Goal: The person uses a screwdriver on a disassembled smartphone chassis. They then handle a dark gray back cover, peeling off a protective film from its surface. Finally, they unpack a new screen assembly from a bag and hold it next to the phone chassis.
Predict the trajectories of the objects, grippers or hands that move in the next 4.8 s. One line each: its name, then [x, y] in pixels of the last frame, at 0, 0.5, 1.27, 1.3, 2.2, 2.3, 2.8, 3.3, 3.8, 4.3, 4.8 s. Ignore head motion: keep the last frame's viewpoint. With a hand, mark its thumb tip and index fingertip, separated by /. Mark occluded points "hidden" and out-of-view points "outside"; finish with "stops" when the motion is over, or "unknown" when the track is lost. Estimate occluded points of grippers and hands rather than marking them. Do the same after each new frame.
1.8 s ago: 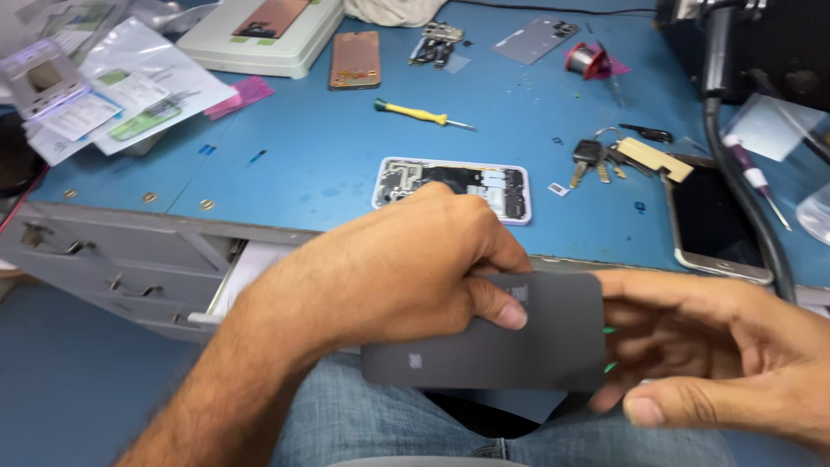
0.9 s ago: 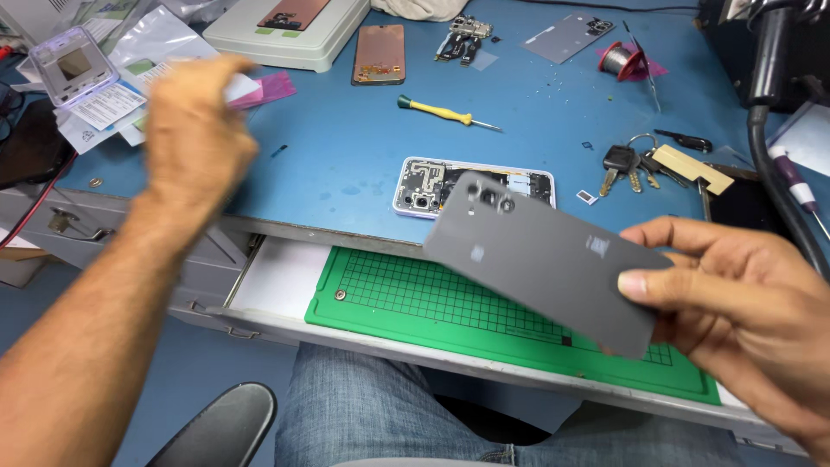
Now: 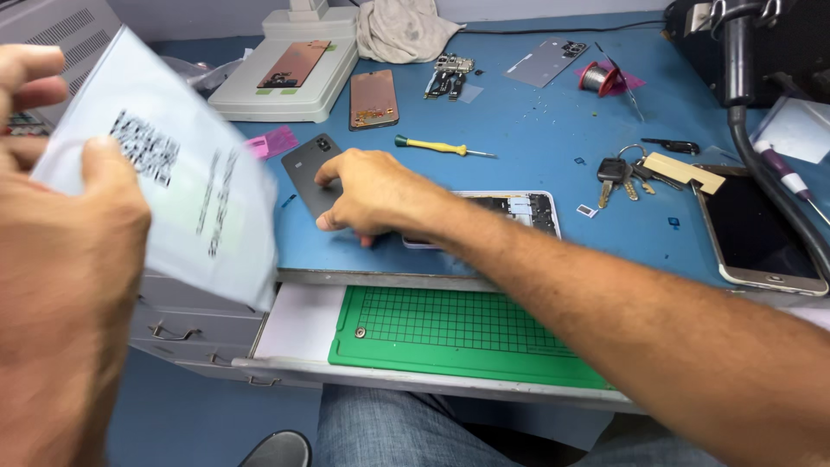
dark gray phone back cover: [327, 184] [315, 182] [297, 178] stops
white Samsung parts bag: [162, 175] [428, 246] [371, 250] [369, 273] [166, 315] [158, 319] [160, 315] [166, 306] [13, 298] [18, 364] [175, 395]
yellow screwdriver with green cap: [444, 147] [444, 147] hidden hidden [287, 94] [251, 131] [230, 220] [221, 224] [372, 124] hidden hidden
green translucent adhesive sheet: hidden [392, 198] [349, 203] [340, 223] [162, 302] [161, 301] [169, 297] [170, 291] [1, 261] [50, 334] [278, 329]
left hand: [101, 172]/[99, 138] [325, 160]/[320, 144] [277, 250]/[266, 217] [277, 258]/[256, 226] [215, 229]/[194, 210] [222, 237]/[214, 218] [227, 235]/[214, 217] [220, 219]/[208, 203] [56, 162]/[43, 162] [136, 178]/[100, 159] [220, 216]/[218, 202]
right hand: [323, 226]/[322, 182] [422, 280]/[394, 230] [451, 224]/[427, 193] [427, 226]/[404, 195] [287, 98]/[305, 102] [248, 144]/[268, 137] [243, 223]/[236, 217] [232, 234]/[248, 244] [374, 148]/[365, 142] [211, 222]/[232, 242] [242, 187]/[271, 217]

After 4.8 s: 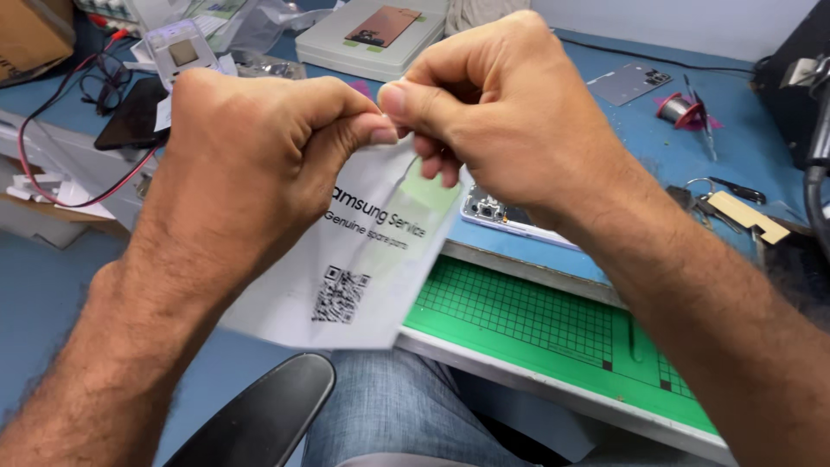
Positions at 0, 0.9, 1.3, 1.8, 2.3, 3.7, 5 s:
dark gray phone back cover: [394, 122] [394, 122] [394, 122] [394, 122] [394, 122] [413, 154] [561, 169]
white Samsung parts bag: [353, 240] [258, 130] [369, 158] [418, 164] [467, 219] [431, 103] [431, 103]
green translucent adhesive sheet: [409, 227] [292, 122] [385, 127] [421, 126] [262, 152] [678, 261] [748, 272]
left hand: [365, 121]/[364, 109] [155, 48]/[195, 69] [270, 100]/[246, 54] [374, 121]/[387, 103] [185, 115]/[193, 132] [413, 204]/[398, 166] [567, 237]/[524, 177]
right hand: [394, 99]/[402, 136] [380, 143]/[414, 51] [413, 174]/[424, 149] [449, 177]/[459, 141] [496, 167]/[476, 159] [685, 238]/[667, 235] [771, 251]/[816, 135]

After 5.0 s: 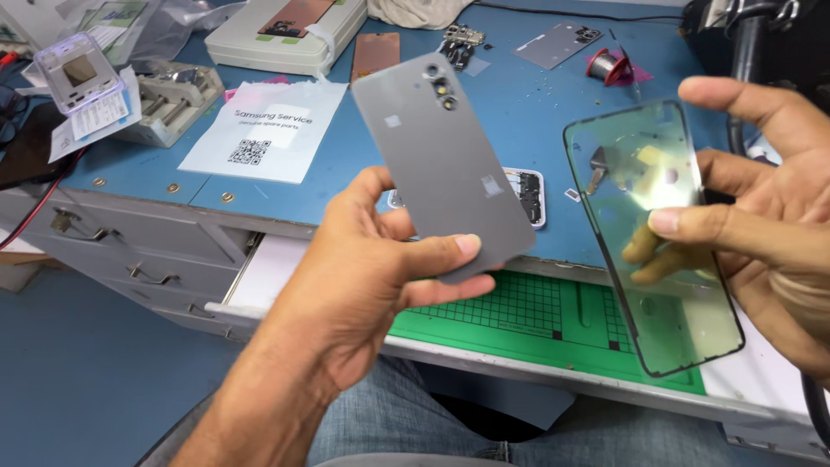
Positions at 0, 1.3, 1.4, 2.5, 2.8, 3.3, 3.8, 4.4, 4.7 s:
dark gray phone back cover: [444, 169] [285, 138] [272, 150] stops
green translucent adhesive sheet: [652, 239] [606, 259] [601, 260] [607, 300] [613, 326] [642, 200] [568, 227] [593, 219] [641, 200]
lavender smartphone with open back: [473, 197] [473, 197] [473, 197] [473, 197] [473, 197] [473, 197] [460, 194] [475, 165] [526, 83]
left hand: [468, 236]/[428, 175] [286, 156]/[253, 138] [336, 134]/[295, 106] [576, 240]/[508, 149] [575, 262]/[518, 185] [405, 183]/[366, 126] [394, 137]/[388, 167] [489, 203]/[438, 102] [575, 105]/[508, 28]
right hand: [668, 216]/[694, 95] [618, 229]/[597, 123] [609, 234]/[581, 136] [614, 213]/[582, 237] [604, 242]/[581, 272] [633, 138]/[603, 181] [567, 172]/[553, 201] [593, 160]/[565, 179] [629, 145]/[599, 171]

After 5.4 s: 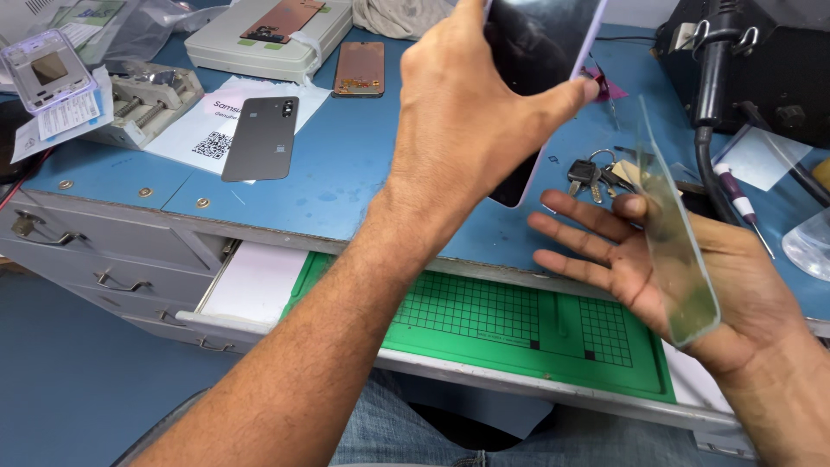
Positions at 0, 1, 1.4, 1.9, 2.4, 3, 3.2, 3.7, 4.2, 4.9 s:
green translucent adhesive sheet: [674, 227] [577, 236] [584, 232] [598, 176] [556, 278] [552, 333] [553, 337] [604, 245] [578, 293] [534, 337]
lavender smartphone with open back: [538, 71] [501, 86] [489, 87] [498, 92] [494, 93] [490, 94] [492, 92] [507, 96] [512, 93] [504, 88]
left hand: [592, 81]/[523, 15] [401, 30]/[540, 45] [395, 19]/[530, 33] [416, 17]/[547, 47] [409, 12]/[542, 52] [405, 12]/[550, 56] [407, 14]/[549, 49] [426, 13]/[556, 49] [435, 13]/[560, 45] [423, 7]/[539, 38]
right hand: [650, 189]/[631, 211] [614, 164]/[583, 211] [621, 183]/[596, 194] [617, 124]/[587, 102] [587, 230]/[593, 229] [569, 311]/[598, 313] [570, 323]/[596, 319] [622, 192]/[636, 200] [580, 274]/[601, 268] [529, 307]/[564, 293]

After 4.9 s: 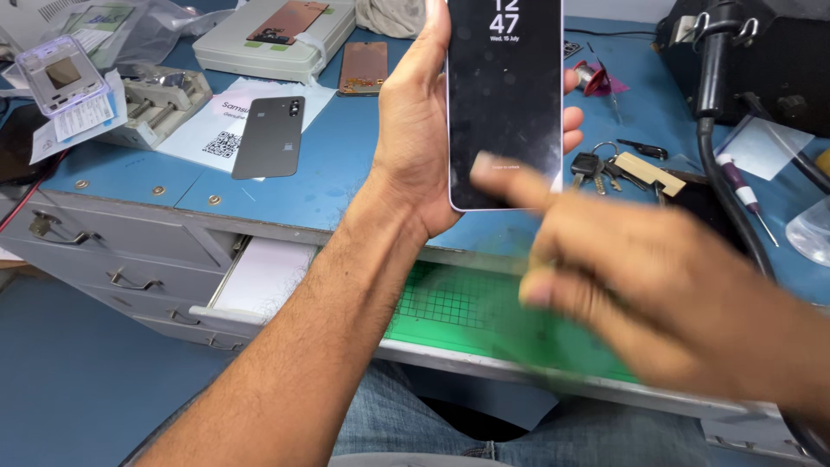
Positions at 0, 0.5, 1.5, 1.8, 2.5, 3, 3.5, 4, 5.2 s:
green translucent adhesive sheet: [538, 318] [538, 366] [661, 150] [655, 124] [563, 202] stops
lavender smartphone with open back: [504, 82] [507, 82] [510, 92] [448, 88] [391, 112] [430, 110] [441, 101] [450, 99] [477, 96]
left hand: [425, 5]/[538, 32] [428, 2]/[551, 26] [430, 11]/[553, 45] [368, 19]/[478, 48] [292, 47]/[415, 55] [344, 51]/[453, 62] [351, 33]/[463, 39] [360, 23]/[473, 35] [392, 16]/[510, 42]
right hand: [533, 292]/[567, 279] [550, 348]/[588, 343] [694, 38]/[677, 71] [665, 61]/[655, 49] [484, 125]/[484, 82] [456, 210]/[460, 111] [462, 238]/[480, 127] [458, 269]/[476, 161] [533, 108]/[568, 66]

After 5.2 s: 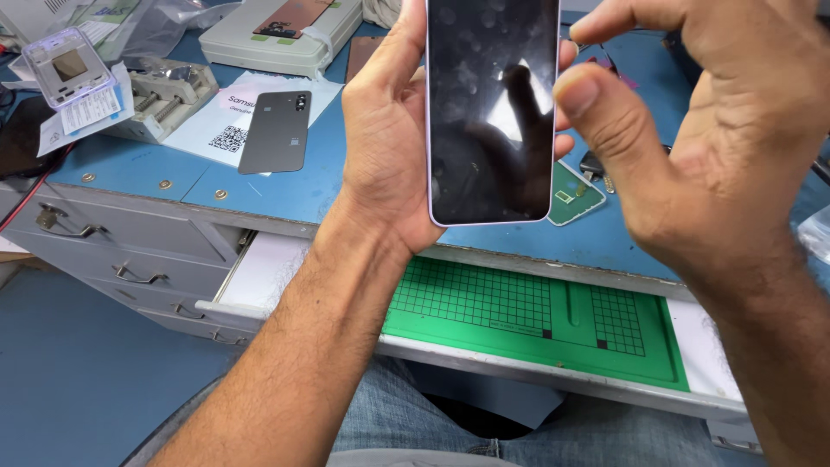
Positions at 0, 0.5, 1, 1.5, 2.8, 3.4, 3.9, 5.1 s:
lavender smartphone with open back: [493, 84] [503, 75] [516, 70] [503, 74] [502, 74] [496, 77] [491, 77] [544, 114]
left hand: outside/[529, 28] outside/[540, 17] outside/[542, 14] outside/[539, 9] outside/[522, 18] outside/[534, 14] [406, 14]/[526, 13] [449, 21]/[592, 54]
right hand: [552, 96]/[590, 53] [527, 124]/[575, 32] [556, 87]/[571, 59] [544, 145]/[560, 73] [510, 287]/[471, 206] [535, 299]/[496, 212] [626, 158]/[605, 137] outside/[651, 23]

